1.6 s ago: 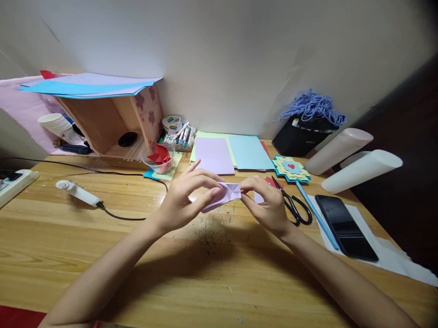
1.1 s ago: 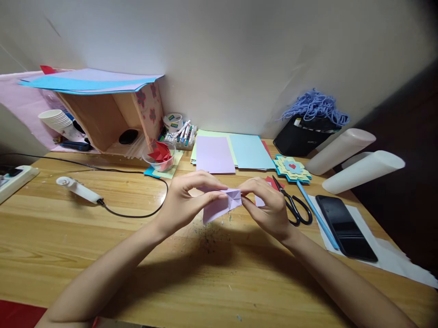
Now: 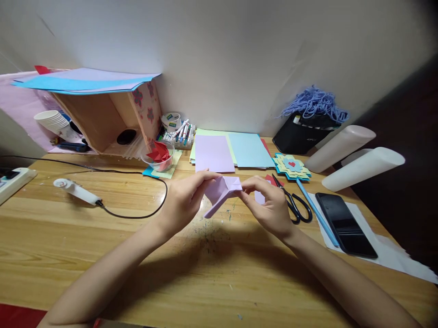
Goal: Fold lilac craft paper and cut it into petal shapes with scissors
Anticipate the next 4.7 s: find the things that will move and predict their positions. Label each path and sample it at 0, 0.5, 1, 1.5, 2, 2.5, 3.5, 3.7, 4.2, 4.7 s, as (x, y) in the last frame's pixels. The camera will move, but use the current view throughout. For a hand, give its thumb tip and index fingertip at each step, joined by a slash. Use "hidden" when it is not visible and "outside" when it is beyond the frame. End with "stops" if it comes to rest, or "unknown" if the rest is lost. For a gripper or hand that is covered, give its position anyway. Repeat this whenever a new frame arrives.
folded lilac paper: (220, 192) (223, 184) (234, 191) (237, 195) (231, 207) (227, 216) (224, 207) (224, 206) (219, 187) (217, 180)
left hand: (209, 183)/(219, 179) (221, 194)/(216, 177) (228, 204)/(233, 195) (226, 204)/(235, 201) (230, 207)/(233, 193) (232, 197)/(227, 198) (228, 188)/(226, 192) (229, 190)/(225, 193) (221, 186)/(216, 179) (222, 189)/(219, 187)
right hand: (240, 192)/(237, 192) (241, 193)/(246, 183) (241, 200)/(239, 191) (243, 203)/(235, 200) (245, 207)/(247, 196) (236, 199)/(235, 196) (234, 192)/(229, 188) (231, 191)/(230, 190) (232, 184)/(232, 178) (222, 192)/(220, 191)

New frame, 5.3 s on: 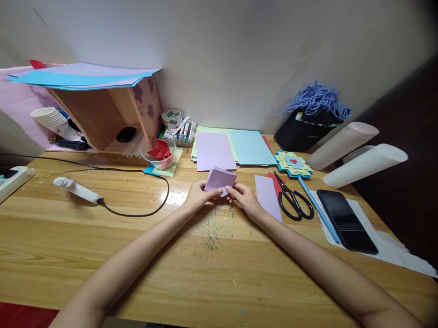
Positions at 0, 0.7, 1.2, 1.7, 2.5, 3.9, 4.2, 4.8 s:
folded lilac paper: (220, 180) (222, 179) (223, 185) (220, 189) (221, 187) (218, 187) (222, 193) (222, 187)
left hand: (224, 191)/(220, 190) (221, 187)/(216, 181) (219, 185)/(219, 183) (212, 185)/(214, 191) (226, 195)/(221, 183) (223, 189)/(216, 183) (220, 185)/(220, 191) (223, 190)/(216, 184)
right hand: (226, 187)/(225, 192) (226, 189)/(226, 185) (228, 187)/(230, 186) (237, 182)/(237, 176) (233, 187)/(231, 182) (229, 189)/(226, 177) (229, 188)/(229, 190) (230, 186)/(230, 189)

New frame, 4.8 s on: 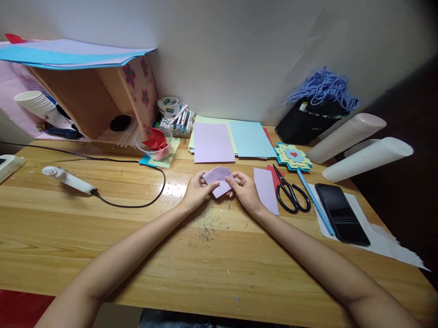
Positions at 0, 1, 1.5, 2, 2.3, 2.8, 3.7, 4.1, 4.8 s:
folded lilac paper: (219, 179) (218, 180) (216, 180) (216, 184) (217, 178) (219, 178) (222, 176) (226, 188) (216, 179)
left hand: (220, 182)/(214, 177) (218, 178)/(216, 179) (218, 178)/(216, 179) (221, 184)/(218, 183) (223, 189)/(222, 190) (221, 186)/(215, 191) (225, 191)/(220, 190) (224, 197)/(222, 197) (210, 172)/(209, 180)
right hand: (227, 178)/(228, 181) (219, 196)/(218, 190) (224, 185)/(219, 189) (226, 178)/(226, 189) (223, 183)/(224, 186) (223, 180)/(224, 190) (225, 180)/(229, 190) (224, 183)/(227, 181) (226, 179)/(223, 182)

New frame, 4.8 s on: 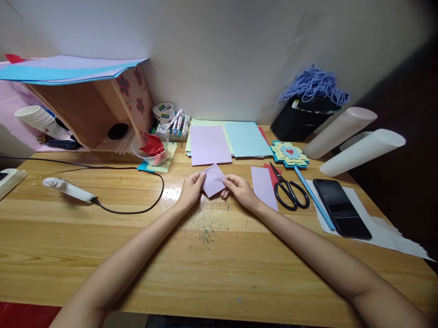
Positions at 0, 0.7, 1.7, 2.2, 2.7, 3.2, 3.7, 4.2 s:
folded lilac paper: (214, 180) (219, 188) (217, 199) stops
left hand: (207, 174)/(207, 182) (218, 184)/(216, 189) (216, 187)/(215, 196) (216, 187)/(212, 198) (212, 187)/(205, 197) (212, 184)/(207, 195) (215, 184)/(206, 193) (216, 187)/(211, 195)
right hand: (223, 180)/(220, 183) (226, 178)/(228, 179) (220, 187)/(219, 186) (220, 188)/(219, 189) (222, 194)/(215, 193) (222, 194)/(213, 191) (224, 195)/(216, 197) (218, 189)/(218, 179)

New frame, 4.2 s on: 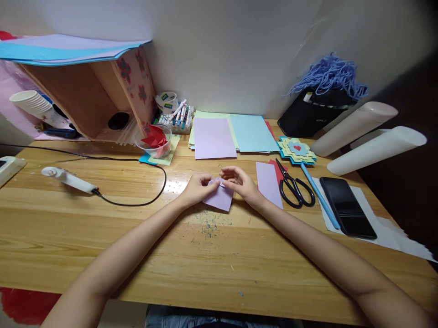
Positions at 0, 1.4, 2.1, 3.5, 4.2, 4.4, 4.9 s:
folded lilac paper: (219, 195) (221, 195) (224, 190) (227, 167) (225, 167) (221, 168) (220, 168)
left hand: (220, 182)/(215, 190) (217, 185)/(216, 189) (219, 181)/(221, 186) (211, 168)/(219, 187) (222, 175)/(224, 183) (224, 178)/(226, 184) (227, 181)/(228, 188)
right hand: (223, 183)/(223, 173) (226, 187)/(227, 187) (227, 178)/(225, 179) (239, 177)/(231, 173) (229, 186)/(222, 186) (229, 182)/(225, 181) (228, 180)/(227, 180)

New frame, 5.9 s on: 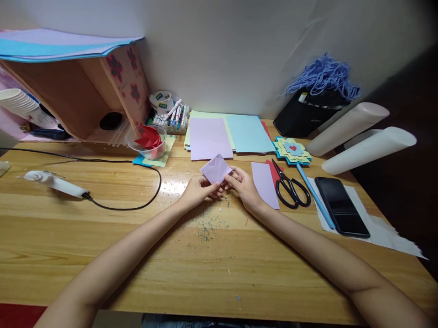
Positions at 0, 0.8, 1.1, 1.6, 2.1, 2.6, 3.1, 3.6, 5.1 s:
folded lilac paper: (216, 169) (216, 169) (215, 169) (214, 169) (214, 172) (212, 171) (212, 171) (223, 189) (218, 197)
left hand: (223, 183)/(223, 188) (222, 179)/(217, 182) (221, 180)/(217, 184) (221, 180)/(217, 185) (223, 183)/(220, 187) (221, 181)/(219, 185) (222, 182)/(220, 185) (216, 197)/(214, 199) (218, 181)/(216, 187)
right hand: (224, 175)/(223, 170) (224, 176)/(224, 175) (224, 178)/(225, 176) (223, 178)/(223, 175) (227, 175)/(224, 176) (223, 180)/(221, 176) (226, 175)/(222, 175) (224, 180)/(220, 173) (224, 184)/(220, 181)

